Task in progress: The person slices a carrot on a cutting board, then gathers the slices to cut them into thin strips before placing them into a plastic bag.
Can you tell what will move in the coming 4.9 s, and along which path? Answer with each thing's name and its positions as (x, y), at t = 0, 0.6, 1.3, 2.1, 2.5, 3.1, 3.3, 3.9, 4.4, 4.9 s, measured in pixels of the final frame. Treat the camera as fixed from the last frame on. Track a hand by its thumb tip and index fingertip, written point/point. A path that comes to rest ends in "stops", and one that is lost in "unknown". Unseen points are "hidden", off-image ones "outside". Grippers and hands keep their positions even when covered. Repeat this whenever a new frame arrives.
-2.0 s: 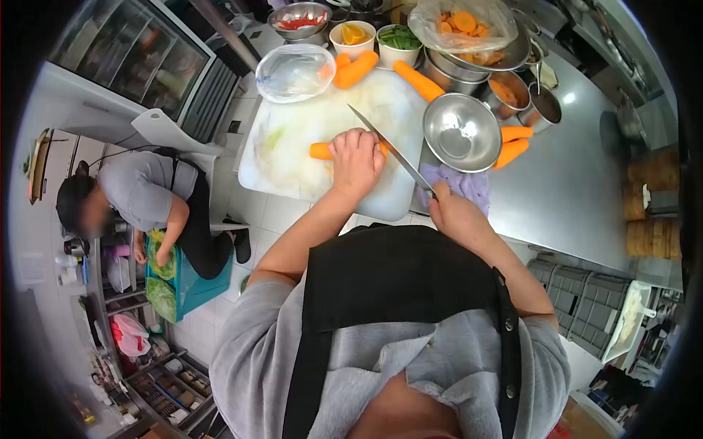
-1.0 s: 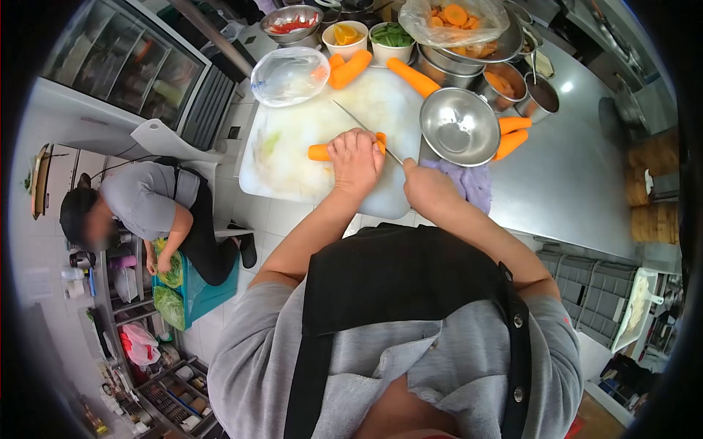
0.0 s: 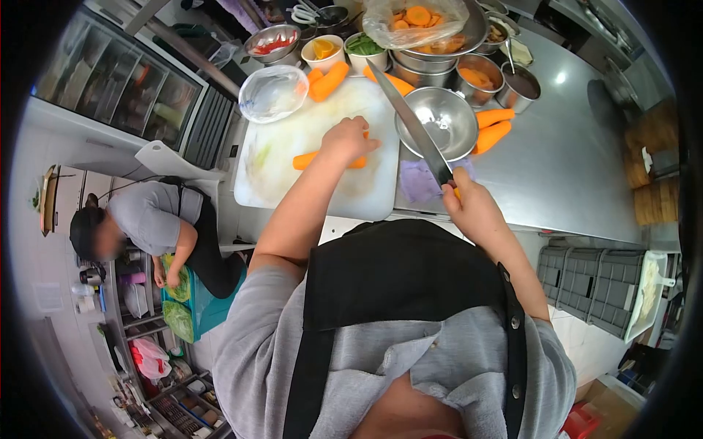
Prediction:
kitchen knife: (415, 130) (433, 140) (386, 153) (373, 158) (354, 146) (368, 156) (362, 153) (362, 152) (350, 145) (363, 155)
carrot end piece: (366, 135) (364, 119) (435, 133) stops
left hand: (372, 144)/(361, 129) (364, 117)/(367, 108) (336, 151)/(333, 146) (352, 153)/(347, 143) (352, 154)/(347, 144) (349, 153)/(345, 144) stops
right hand: (446, 188)/(456, 185) (458, 198)/(466, 196) (425, 200)/(431, 193) (422, 201)/(426, 195) (396, 183)/(398, 178) (418, 202)/(421, 194) (409, 194)/(410, 187) (409, 196)/(412, 190) (392, 181)/(392, 176) (414, 199)/(415, 193)

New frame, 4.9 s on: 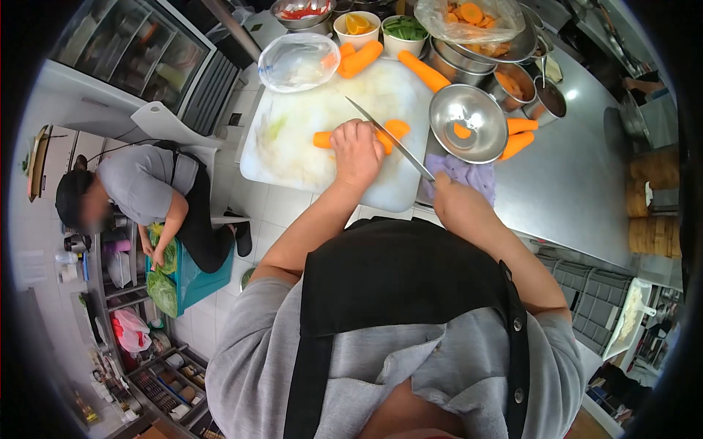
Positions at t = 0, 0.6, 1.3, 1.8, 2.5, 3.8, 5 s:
kitchen knife: (395, 143) (374, 129) (396, 147) (370, 128) (383, 140) (372, 133) (371, 132)
right hand: (442, 197)/(444, 190) (415, 169)/(413, 163) (445, 202)/(446, 193) (409, 168)/(408, 161) (429, 189)/(428, 183) (416, 178)/(413, 172) (415, 180)/(414, 174)

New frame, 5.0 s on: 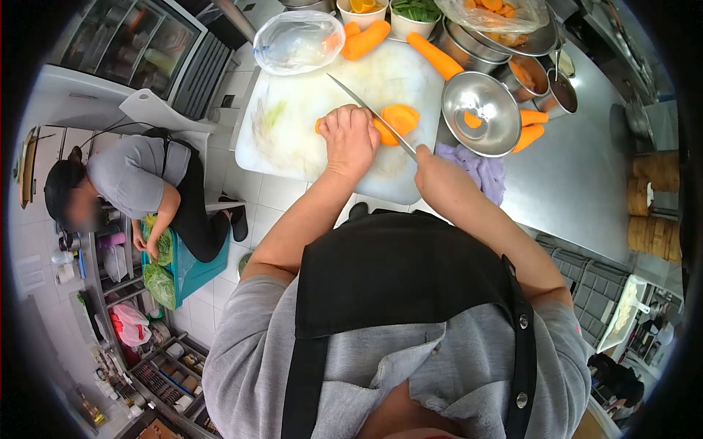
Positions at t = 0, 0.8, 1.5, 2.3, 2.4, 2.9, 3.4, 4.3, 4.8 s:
kitchen knife: (380, 120) (386, 127) (373, 115) (369, 118) (370, 117) (385, 134) (362, 116) (368, 119) (365, 103)
right hand: (427, 173)/(425, 166) (436, 186)/(437, 179) (417, 168)/(417, 159) (407, 162)/(406, 150) (410, 160)/(410, 149) (434, 192)/(436, 185) (404, 161)/(404, 155) (415, 175)/(417, 166) (403, 159)/(411, 151)

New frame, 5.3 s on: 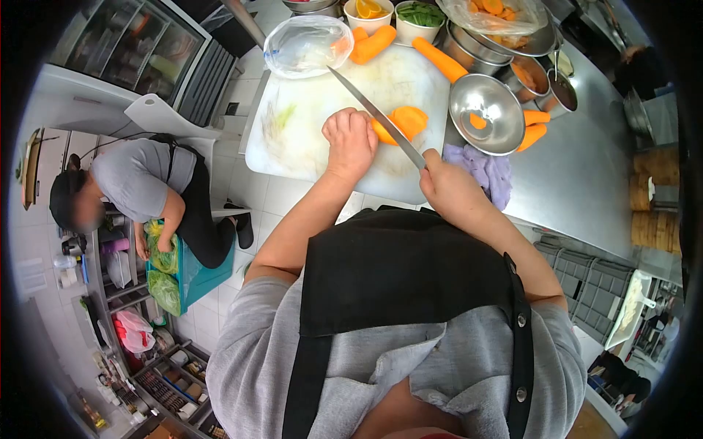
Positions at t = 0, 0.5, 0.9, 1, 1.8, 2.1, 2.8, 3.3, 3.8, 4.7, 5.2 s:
kitchen knife: (384, 123) (386, 127) (381, 124) (379, 122) stops
left hand: (369, 127)/(367, 117) (370, 126)/(368, 116) (369, 127)/(367, 116) (369, 127)/(367, 116) (368, 132)/(378, 121) (368, 128)/(371, 113) (370, 132)/(383, 119) (365, 124)/(362, 116) stops
right hand: (425, 174)/(433, 167) (430, 180)/(434, 174) (427, 178)/(429, 170) (424, 176)/(426, 167) (422, 173)/(421, 164) (420, 173)/(419, 164) (422, 172)/(420, 162) (423, 170)/(424, 163) (426, 176)/(426, 169) (411, 161)/(411, 156) (418, 173)/(421, 165)

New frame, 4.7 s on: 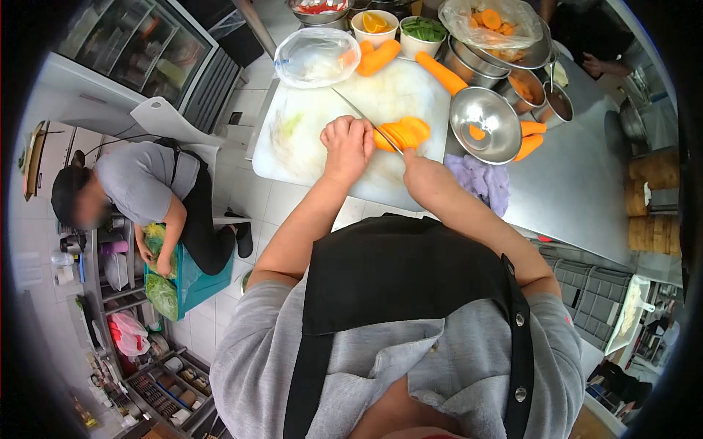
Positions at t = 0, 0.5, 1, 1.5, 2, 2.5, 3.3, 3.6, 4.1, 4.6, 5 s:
left hand: (369, 133)/(367, 125) (368, 135)/(367, 126) (368, 136)/(367, 127) (364, 134)/(364, 125) (366, 135)/(363, 126) (364, 135)/(362, 126) (362, 138)/(361, 128) (350, 144)/(348, 131) (355, 146)/(356, 132) stops

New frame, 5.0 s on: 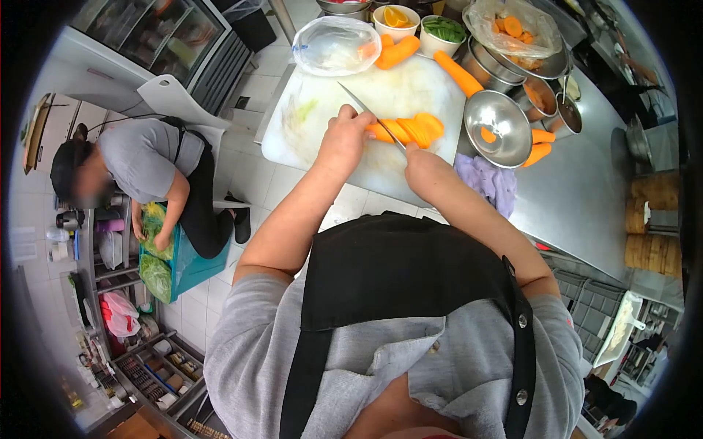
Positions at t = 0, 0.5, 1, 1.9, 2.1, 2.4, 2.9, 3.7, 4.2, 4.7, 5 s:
left hand: (368, 137)/(371, 123) (370, 136)/(370, 122) (369, 137)/(368, 123) (370, 136)/(369, 121) (370, 136)/(367, 122) (370, 135)/(368, 122) (369, 137)/(367, 118) (370, 139)/(368, 118) (368, 137)/(357, 120) stops

